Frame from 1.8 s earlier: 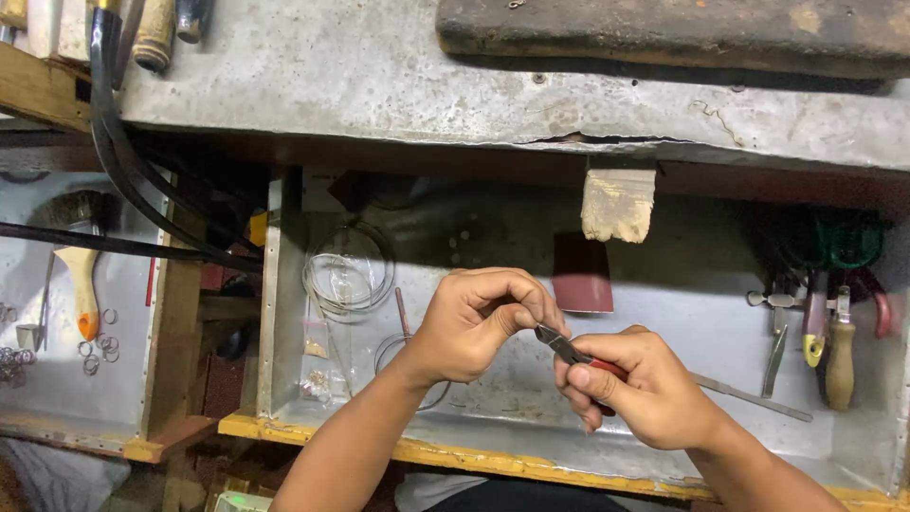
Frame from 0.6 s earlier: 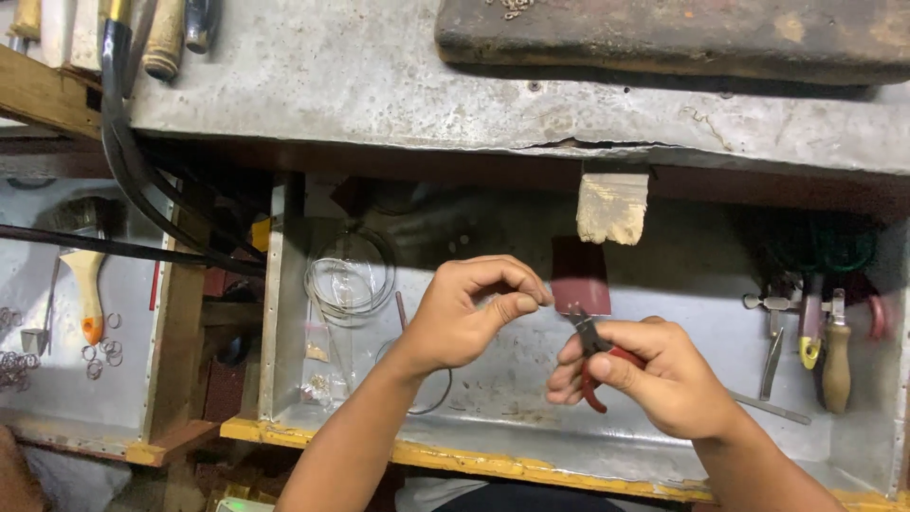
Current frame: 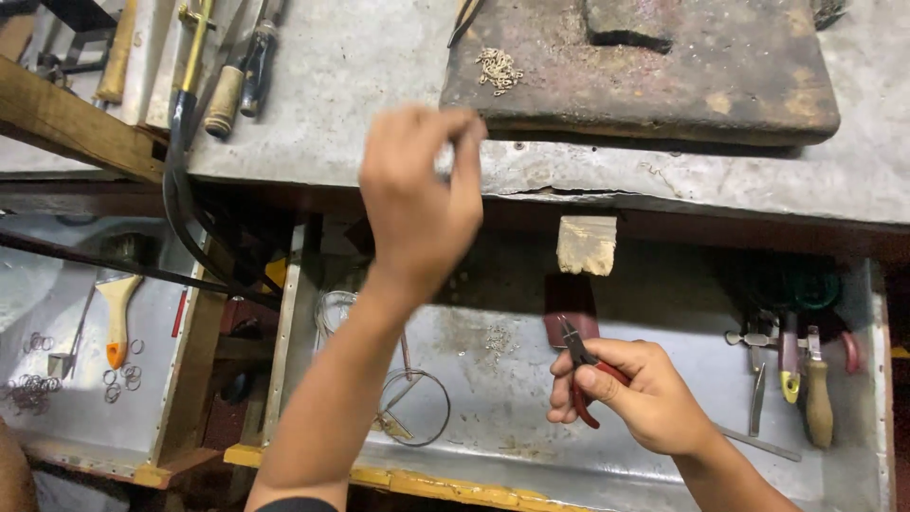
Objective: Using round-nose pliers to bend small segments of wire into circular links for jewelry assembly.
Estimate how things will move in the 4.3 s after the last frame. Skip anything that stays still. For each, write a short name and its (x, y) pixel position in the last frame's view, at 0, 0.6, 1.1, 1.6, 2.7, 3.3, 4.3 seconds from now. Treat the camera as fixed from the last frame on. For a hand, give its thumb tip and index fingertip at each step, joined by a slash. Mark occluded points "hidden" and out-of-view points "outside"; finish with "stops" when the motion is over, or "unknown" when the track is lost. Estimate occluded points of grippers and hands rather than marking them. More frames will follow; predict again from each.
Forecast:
red-handled pliers: (580, 358) (586, 361) (581, 360) (582, 361) (566, 371) stops
left hand: (473, 127)/(476, 129) (472, 67)/(472, 81) (473, 57)/(481, 60) (475, 97)/(486, 79) (533, 323)/(540, 324) (531, 330)/(537, 329) (531, 317)/(540, 332)
right hand: (577, 371)/(558, 376) (582, 372)/(560, 375) (576, 371)/(557, 373) (577, 372)/(558, 376) (562, 382)/(543, 391) (564, 392)/(541, 399) (558, 386)/(534, 392)

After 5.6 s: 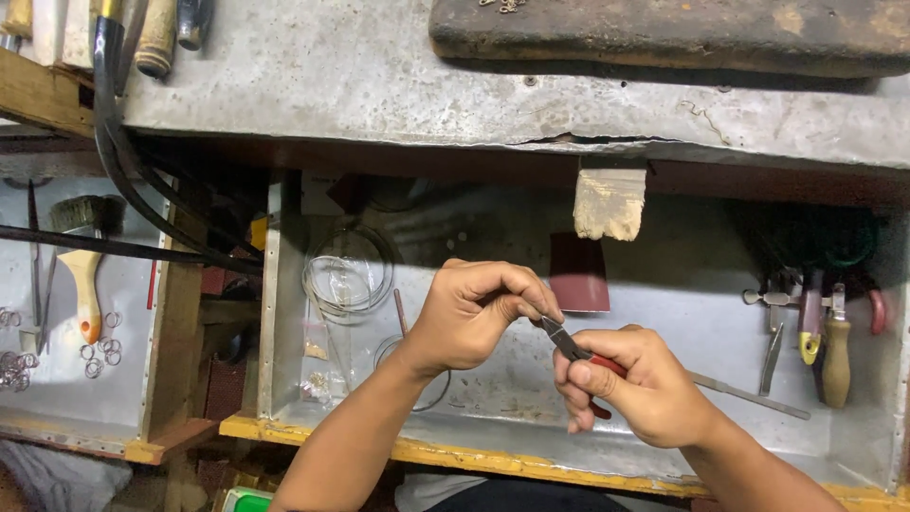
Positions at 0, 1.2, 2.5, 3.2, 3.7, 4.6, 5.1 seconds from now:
red-handled pliers: (579, 357) (607, 338) (568, 350) stops
left hand: (541, 298)/(549, 312) outside (526, 287)/(535, 296) (532, 300)/(541, 300) (531, 293)/(538, 310) stops
right hand: (568, 372)/(564, 390) (603, 351)/(577, 356) (563, 365)/(544, 368) (568, 366)/(550, 376) (563, 367)/(543, 378) (565, 371)/(543, 378) (561, 370)/(559, 394)

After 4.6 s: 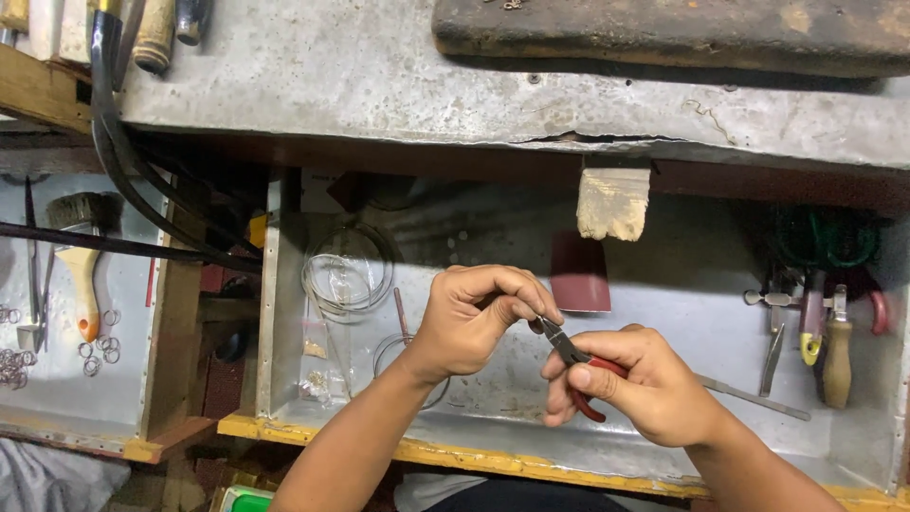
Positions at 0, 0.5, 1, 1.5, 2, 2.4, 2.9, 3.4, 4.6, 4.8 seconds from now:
red-handled pliers: (574, 358) (575, 357) (576, 359) (576, 358) (576, 360) (602, 339) (598, 343) (603, 345) (575, 351) (576, 354)
left hand: (536, 301)/(542, 312) (533, 300)/(542, 311) (535, 304)/(543, 312) (534, 305)/(543, 311) (534, 302)/(544, 316) (476, 303)/(500, 306) outside outside (539, 297)/(546, 300) (540, 304)/(547, 299)
right hand: (569, 373)/(547, 379) (566, 372)/(563, 396) (571, 376)/(546, 379) (571, 372)/(549, 379) (562, 374)/(563, 397) (596, 350)/(568, 351) (593, 354)/(565, 356) (598, 358)/(569, 361) (570, 367)/(546, 367) (575, 369)/(550, 377)

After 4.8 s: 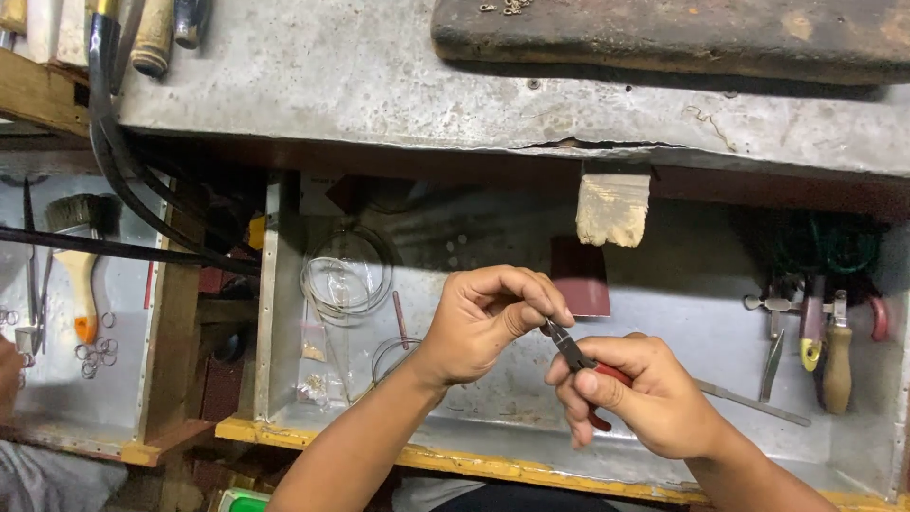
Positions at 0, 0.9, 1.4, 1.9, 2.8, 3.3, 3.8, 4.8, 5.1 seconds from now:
red-handled pliers: (579, 363) (579, 370) (577, 368) (573, 370) (585, 365) (601, 353) (602, 350) (570, 360) (575, 361)
left hand: (542, 313)/(550, 307) (540, 317)/(546, 319) (543, 315)/(543, 329) (535, 317)/(542, 320) (547, 296)/(551, 307) (485, 200)/(507, 208) (487, 5)/(482, 17) (530, 297)/(537, 313) (537, 312)/(545, 298)
right hand: (577, 379)/(552, 386) (575, 383)/(549, 388) (567, 381)/(565, 405) (570, 387)/(545, 385) (581, 382)/(558, 385) (599, 367)/(573, 370) (597, 362)/(573, 367) (567, 375)/(544, 375) (569, 376)/(549, 381)

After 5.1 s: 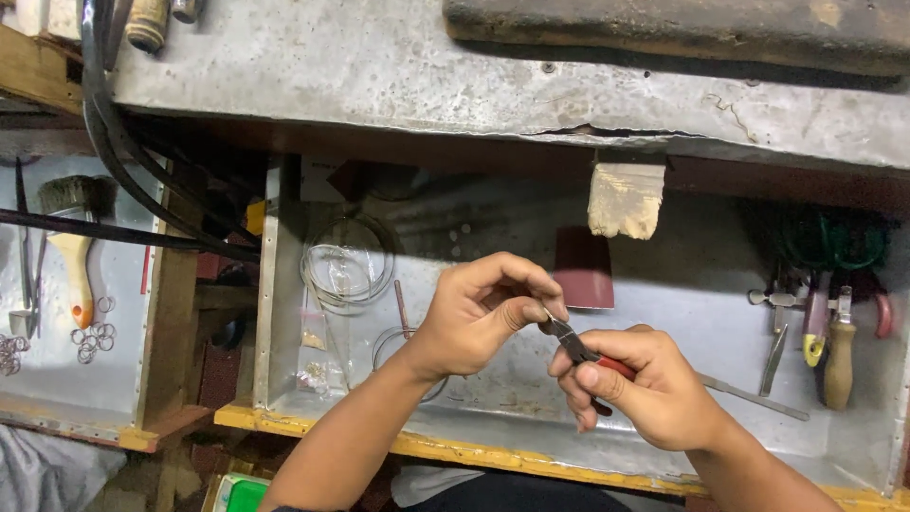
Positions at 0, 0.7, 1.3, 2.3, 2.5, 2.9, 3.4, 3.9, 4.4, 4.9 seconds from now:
red-handled pliers: (583, 357) (580, 362) (574, 361) (586, 348) (612, 318) (613, 322) (603, 328) (600, 331) (598, 353) (580, 352)
left hand: (546, 307)/(554, 293) (543, 299)/(549, 317) (538, 299)/(544, 316) (538, 287)/(543, 307) (506, 287)/(519, 295) (506, 210)/(514, 204) outside outside (557, 253)/(555, 250) (548, 299)/(559, 298)
right hand: (577, 372)/(555, 377) (573, 376)/(548, 383) (573, 377)/(545, 376) (582, 359)/(555, 356) (607, 335)/(579, 330) (606, 336)/(583, 333) (598, 341)/(572, 341) (596, 343)/(569, 341) (591, 368)/(566, 366) (576, 368)/(551, 368)

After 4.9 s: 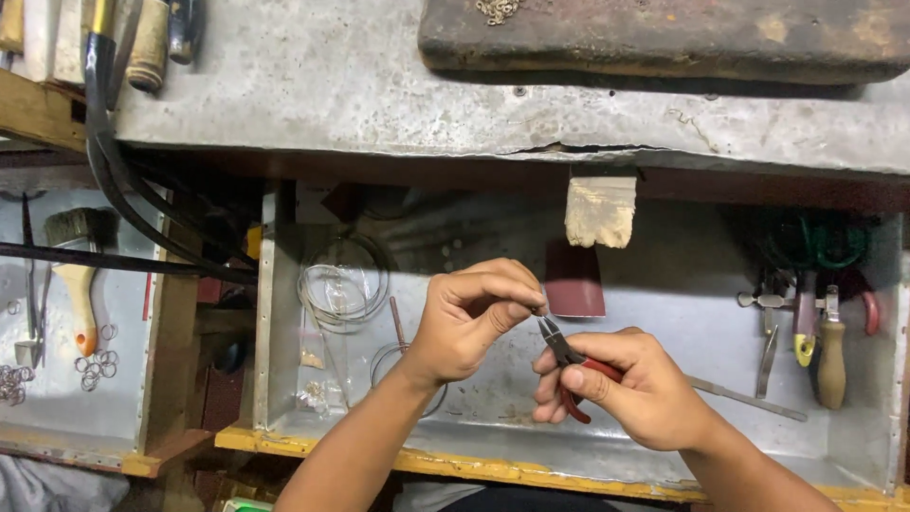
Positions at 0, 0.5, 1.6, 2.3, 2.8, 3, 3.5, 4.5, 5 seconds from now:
red-handled pliers: (567, 358) (570, 357) (570, 366) (568, 365) (563, 365) (565, 365) (565, 368) (599, 343) (585, 348)
small metal wire link: (539, 313) (537, 314) (531, 328) (531, 334) (528, 328) (529, 331) (530, 334) hidden hidden
left hand: (531, 307)/(541, 306) (518, 303)/(506, 264) (535, 326)/(537, 324) (527, 315)/(527, 328) (526, 312)/(529, 323) (530, 316)/(529, 328) (530, 315)/(532, 326) (495, 311)/(502, 300) outside
right hand: (563, 374)/(540, 375) (567, 372)/(543, 374) (569, 386)/(542, 389) (563, 382)/(543, 391) (558, 380)/(534, 377) (564, 384)/(536, 379) (564, 385)/(539, 384) (596, 356)/(568, 358) (583, 363)/(556, 363)

